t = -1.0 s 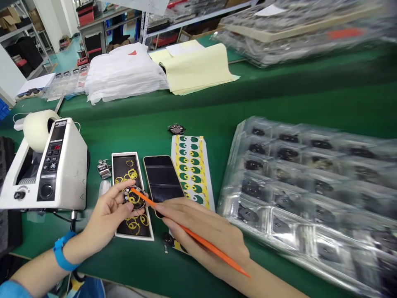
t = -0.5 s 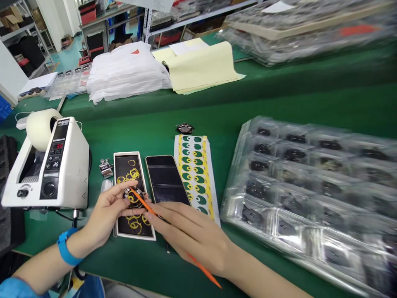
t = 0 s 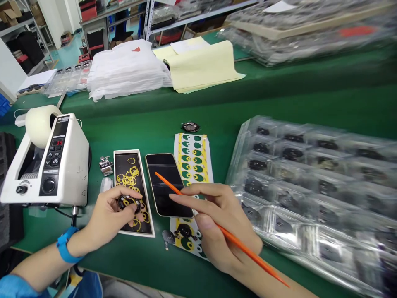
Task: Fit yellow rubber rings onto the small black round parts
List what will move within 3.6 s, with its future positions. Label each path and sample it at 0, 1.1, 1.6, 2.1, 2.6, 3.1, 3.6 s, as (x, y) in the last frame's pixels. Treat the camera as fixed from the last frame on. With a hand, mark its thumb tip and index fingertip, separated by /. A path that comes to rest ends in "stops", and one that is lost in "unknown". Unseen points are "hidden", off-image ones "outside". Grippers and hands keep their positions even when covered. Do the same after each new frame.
orange plastic pry stick: (220, 228) (161, 212) (184, 212) (177, 210) (339, 112) hidden hidden
small black round part: (129, 205) (131, 208) (110, 179) (106, 179) (112, 182) (110, 182) (123, 192)
left hand: (143, 208)/(141, 200) (133, 213)/(142, 191) (116, 189)/(115, 171) (114, 183)/(108, 169) (120, 185)/(116, 173) (118, 185)/(113, 172) (135, 200)/(136, 189)
right hand: (197, 209)/(170, 201) (143, 199)/(138, 205) (149, 203)/(157, 218) (175, 195)/(164, 191) (305, 118)/(320, 121) unknown

